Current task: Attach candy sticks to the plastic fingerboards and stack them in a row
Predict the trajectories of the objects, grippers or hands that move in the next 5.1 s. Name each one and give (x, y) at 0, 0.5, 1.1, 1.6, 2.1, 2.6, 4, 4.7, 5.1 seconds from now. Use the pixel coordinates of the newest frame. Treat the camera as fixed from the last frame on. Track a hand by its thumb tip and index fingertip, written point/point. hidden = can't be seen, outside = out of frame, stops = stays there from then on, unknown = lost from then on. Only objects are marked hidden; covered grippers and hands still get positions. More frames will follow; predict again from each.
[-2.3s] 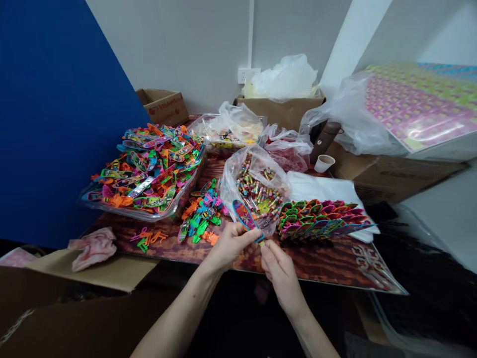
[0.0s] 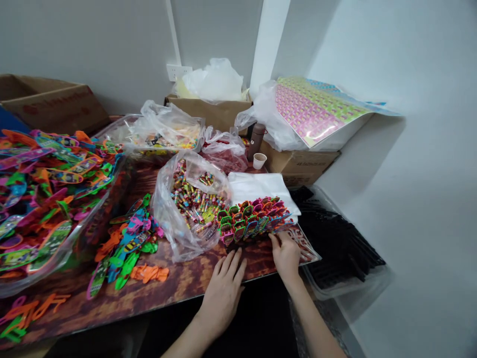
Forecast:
orange fingerboard: (150, 272) (150, 272) (150, 272) (150, 272) (162, 262) (171, 264) (160, 252) (168, 241) (174, 231)
left hand: (239, 282)/(248, 260) (238, 282)/(247, 260) (243, 283)/(246, 259) (166, 284)/(175, 268) (140, 279)/(150, 271) (146, 278)/(153, 276) (162, 255)/(173, 265) (172, 251)/(176, 266) (177, 241)/(178, 255)
right hand: (272, 234)/(271, 234) (270, 233)/(273, 232) (269, 232)/(273, 234) (259, 257)/(262, 254) (203, 230)/(197, 220) (172, 261)/(165, 259) (179, 265)/(182, 258) (184, 264)/(182, 277) (189, 265)/(188, 261)

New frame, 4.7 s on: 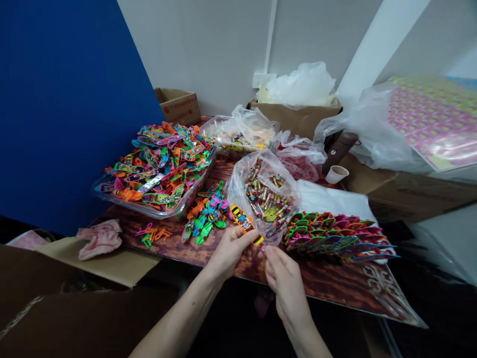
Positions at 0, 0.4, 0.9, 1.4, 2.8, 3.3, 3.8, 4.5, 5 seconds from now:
orange fingerboard: (244, 223) (251, 216) (269, 213) (287, 218) (376, 256) hidden hidden (359, 254) (359, 254)
candy stick with pink tip: (264, 249) (270, 243) (283, 244) (294, 249) hidden hidden hidden hidden hidden
left hand: (260, 231)/(258, 245) (268, 225)/(262, 237) (286, 228)/(279, 242) (302, 234)/(291, 248) (376, 261)/(372, 252) (378, 252)/(366, 253) (365, 267)/(373, 257) (215, 222)/(215, 210) (223, 212)/(225, 201)
right hand: (268, 246)/(261, 257) (272, 249)/(266, 246) (287, 249)/(282, 263) (296, 258)/(286, 261) (342, 262)/(338, 259) (344, 263)/(338, 262) (345, 264)/(338, 262) (256, 212)/(253, 205) (262, 220)/(260, 221)

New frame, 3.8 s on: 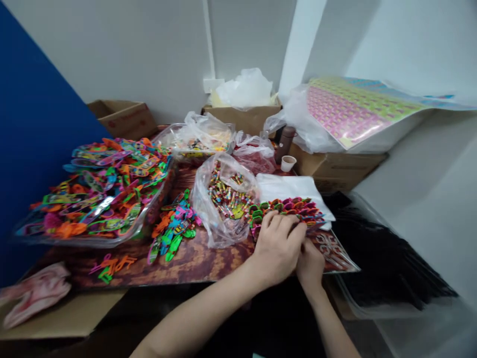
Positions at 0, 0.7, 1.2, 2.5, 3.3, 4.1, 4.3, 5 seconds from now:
green fingerboard with black graphic: hidden hidden hidden (201, 229) (184, 232) (185, 228) (184, 229) (187, 226)
pink multicolored candy stick: hidden hidden hidden hidden (211, 236) (206, 247) (203, 247) (209, 247)
left hand: (299, 238)/(303, 228) (181, 233)/(178, 221) (187, 221)/(188, 210) (181, 227)/(188, 217) (192, 227)/(204, 233) (201, 233)/(202, 247) stops
right hand: (296, 239)/(294, 239) (220, 213)/(217, 208) (227, 219)/(226, 221) (215, 224)/(220, 228) (208, 240)/(209, 238) (209, 252)/(206, 256) (208, 249)/(205, 253) (210, 250)/(207, 262)

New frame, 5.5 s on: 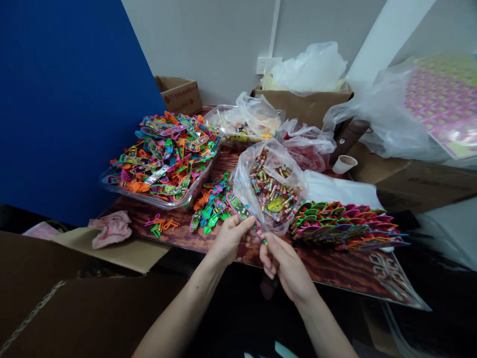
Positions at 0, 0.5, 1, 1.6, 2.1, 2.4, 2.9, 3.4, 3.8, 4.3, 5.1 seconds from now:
green fingerboard with black graphic: (240, 209) (246, 210) (250, 207) (321, 234) (352, 236) (353, 235) (360, 234) hidden hidden hidden hidden
left hand: (258, 217)/(255, 229) (263, 220)/(256, 232) (268, 220)/(258, 235) (317, 243)/(318, 226) (355, 226)/(365, 232) (363, 228)/(374, 233) (369, 232)/(377, 235) (368, 239)/(363, 244) (371, 239)/(369, 246) (246, 228)/(251, 215) (207, 208)/(210, 207)
right hand: (265, 237)/(257, 248) (264, 243)/(260, 243) (264, 242)/(263, 254) (335, 257)/(333, 256) (336, 248)/(333, 248) (336, 248)/(334, 250) (335, 250)/(334, 251) (337, 252)/(333, 248) (337, 254)/(331, 249) (319, 257)/(320, 255) (268, 208)/(266, 206)

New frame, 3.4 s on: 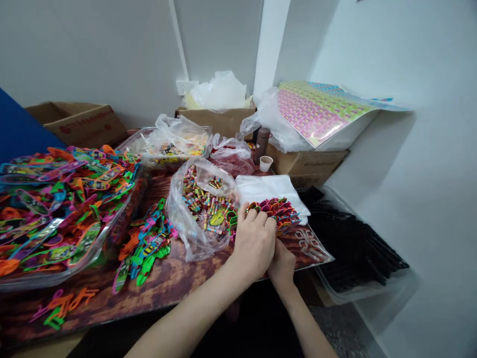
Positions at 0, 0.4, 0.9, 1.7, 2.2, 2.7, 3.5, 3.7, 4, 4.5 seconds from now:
pink and blue candy stick: hidden hidden hidden (201, 224) (181, 261) (187, 253) (195, 250) (192, 253) (193, 256) (194, 263)
left hand: (273, 227)/(271, 233) (275, 226)/(276, 232) (176, 259)/(179, 243) (127, 253)/(134, 251) (145, 250)/(149, 247) (163, 246)/(173, 255) (166, 244)/(175, 250) (170, 247)/(177, 253) (176, 247)/(182, 254) (181, 247)/(182, 267)
right hand: (268, 243)/(266, 241) (270, 244)/(266, 242) (249, 258)/(252, 254) (201, 227)/(201, 225) (171, 249)/(181, 250) (179, 251)/(183, 247) (188, 250)/(192, 249) (188, 257)/(187, 251) (192, 262)/(191, 256) (195, 262)/(192, 270)

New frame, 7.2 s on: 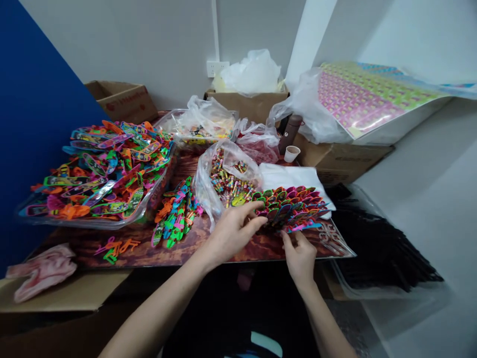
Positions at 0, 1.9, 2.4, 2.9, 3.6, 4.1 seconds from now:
blue patterned fingerboard: hidden hidden hidden hidden (182, 204) (205, 208)
yellow candy stick: hidden hidden hidden hidden (220, 202) (224, 212)
right hand: (282, 231)/(281, 236) (276, 228)/(276, 230) (282, 238)/(283, 232) (224, 203)/(223, 198) (221, 203)/(219, 196) (219, 200)/(223, 210)

